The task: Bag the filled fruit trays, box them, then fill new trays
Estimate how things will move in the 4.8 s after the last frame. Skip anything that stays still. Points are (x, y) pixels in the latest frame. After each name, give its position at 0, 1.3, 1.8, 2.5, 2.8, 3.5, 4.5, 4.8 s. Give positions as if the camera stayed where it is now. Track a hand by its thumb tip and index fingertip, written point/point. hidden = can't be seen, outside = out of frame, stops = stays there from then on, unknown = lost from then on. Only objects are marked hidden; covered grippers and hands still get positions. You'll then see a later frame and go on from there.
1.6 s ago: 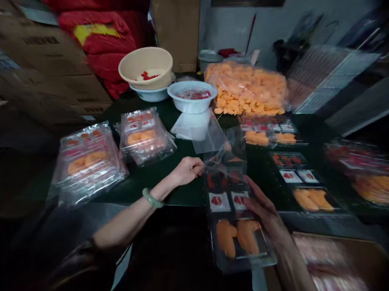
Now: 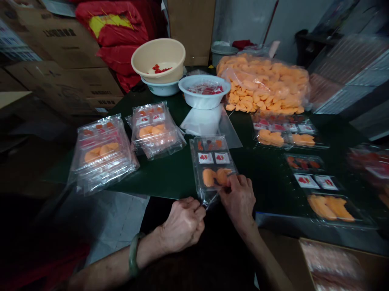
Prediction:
fruit tray with white packets: (214, 164) (158, 120) stops
clear plastic bag: (213, 167) (158, 122) stops
fruit tray with red packets: (269, 129) (269, 129) (268, 127) (286, 173) (260, 198) (244, 200) (264, 216) (267, 229)
clear plastic bag: (224, 131) (224, 131) (224, 131) (224, 131) (221, 133) (222, 141) (219, 152) (217, 154)
left hand: (199, 222)/(199, 231) (158, 123)/(146, 125) (260, 129)/(257, 134) (219, 149)/(220, 152) (227, 144)/(219, 145) (230, 156)/(220, 153) (225, 163)/(225, 166) (227, 166)/(222, 168)
right hand: (219, 182)/(226, 184) (290, 132)/(290, 130) (279, 126)/(283, 130) (295, 160)/(296, 154) (274, 182)/(268, 179) (253, 186)/(249, 182) (276, 205)/(272, 196) (285, 214)/(278, 203)

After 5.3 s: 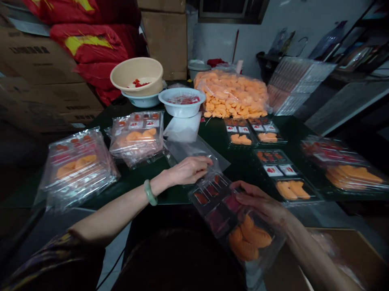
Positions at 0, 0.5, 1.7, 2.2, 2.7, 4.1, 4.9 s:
fruit tray with red packets: (233, 218) (229, 216) (226, 217) (217, 214) (203, 218) (204, 180) (205, 164)
clear plastic bag: (196, 156) (200, 149) (213, 149) (214, 169) (204, 187) (204, 180) (205, 168)
left hand: (206, 172)/(205, 178) (201, 173)/(201, 176) (200, 168)/(198, 171) (190, 181)/(193, 181) (181, 196)/(185, 201) (183, 200)/(179, 209) (190, 178)/(183, 170)
right hand: (238, 197)/(230, 189) (235, 196)/(229, 178) (239, 198)/(237, 178) (232, 202)/(233, 188) (227, 224)/(220, 217) (226, 228)/(233, 211) (205, 189)/(205, 195)

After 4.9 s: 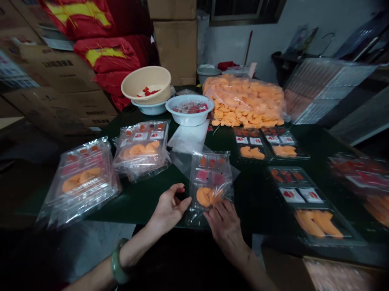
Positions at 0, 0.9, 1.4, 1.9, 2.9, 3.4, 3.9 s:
fruit tray with red packets: (210, 183) (214, 179) (211, 179) (206, 180) (251, 228) (252, 224) (248, 206)
clear plastic bag: (210, 186) (208, 176) (202, 175) (196, 175) (198, 170) (195, 164) (190, 158)
left hand: (192, 200)/(187, 188) (221, 198)/(230, 196) unknown

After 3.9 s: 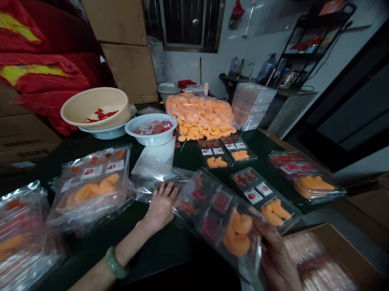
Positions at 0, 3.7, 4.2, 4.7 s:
fruit tray with red packets: (220, 218) (198, 209) stops
small red fruit piece: hidden (126, 121) (195, 176) hidden
left hand: (176, 199)/(179, 189) (181, 206)/(187, 195) (166, 207)/(174, 203) (194, 191)/(198, 188)
right hand: (254, 219)/(250, 213) (126, 123)/(127, 120) (194, 179)/(194, 179) (201, 176)/(198, 181)

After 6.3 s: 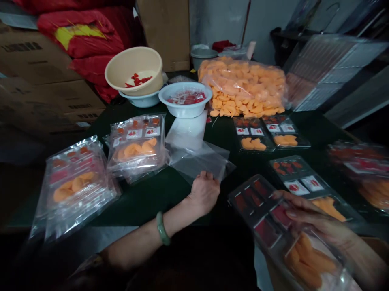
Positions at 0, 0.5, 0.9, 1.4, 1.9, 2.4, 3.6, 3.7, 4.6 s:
fruit tray with red packets: (283, 234) (257, 238) (253, 236) (251, 231) (243, 226) (239, 220) (213, 221) (210, 221) (200, 224)
clear plastic bag: (199, 164) (198, 162) (200, 162) (200, 160) (203, 158) (208, 157) (204, 160) (204, 162) (202, 176)
left hand: (213, 192)/(213, 189) (212, 179)/(212, 182) (220, 185)/(210, 188) (222, 188)/(219, 193) (210, 179)/(212, 180) (214, 173)/(213, 171) (194, 182)/(200, 179) (195, 185)/(201, 184) (191, 191)/(196, 193)
right hand: (285, 212)/(274, 196) (263, 221)/(249, 205) (259, 218)/(243, 201) (258, 215)/(241, 188) (259, 216)/(242, 184) (266, 210)/(251, 180) (238, 210)/(238, 191) (234, 211)/(235, 193) (220, 180)/(216, 184)

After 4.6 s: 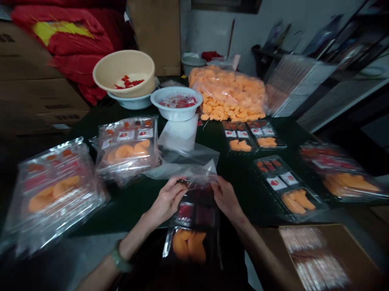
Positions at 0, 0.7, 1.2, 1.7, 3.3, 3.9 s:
fruit tray with red packets: (193, 222) (192, 212) (201, 182) (199, 171) (186, 160) (203, 156)
clear plastic bag: (194, 176) (196, 194) (201, 165) (199, 158) (186, 159) (203, 156)
left hand: (185, 190)/(189, 191) (177, 208)/(177, 210) (189, 190)/(188, 192) (190, 169)/(186, 161) (190, 200)/(193, 203) (196, 167)/(192, 171)
right hand: (211, 178)/(208, 183) (215, 221)/(206, 223) (220, 201)/(220, 197) (206, 197)/(206, 178) (186, 178)/(189, 181) (196, 181)/(197, 185)

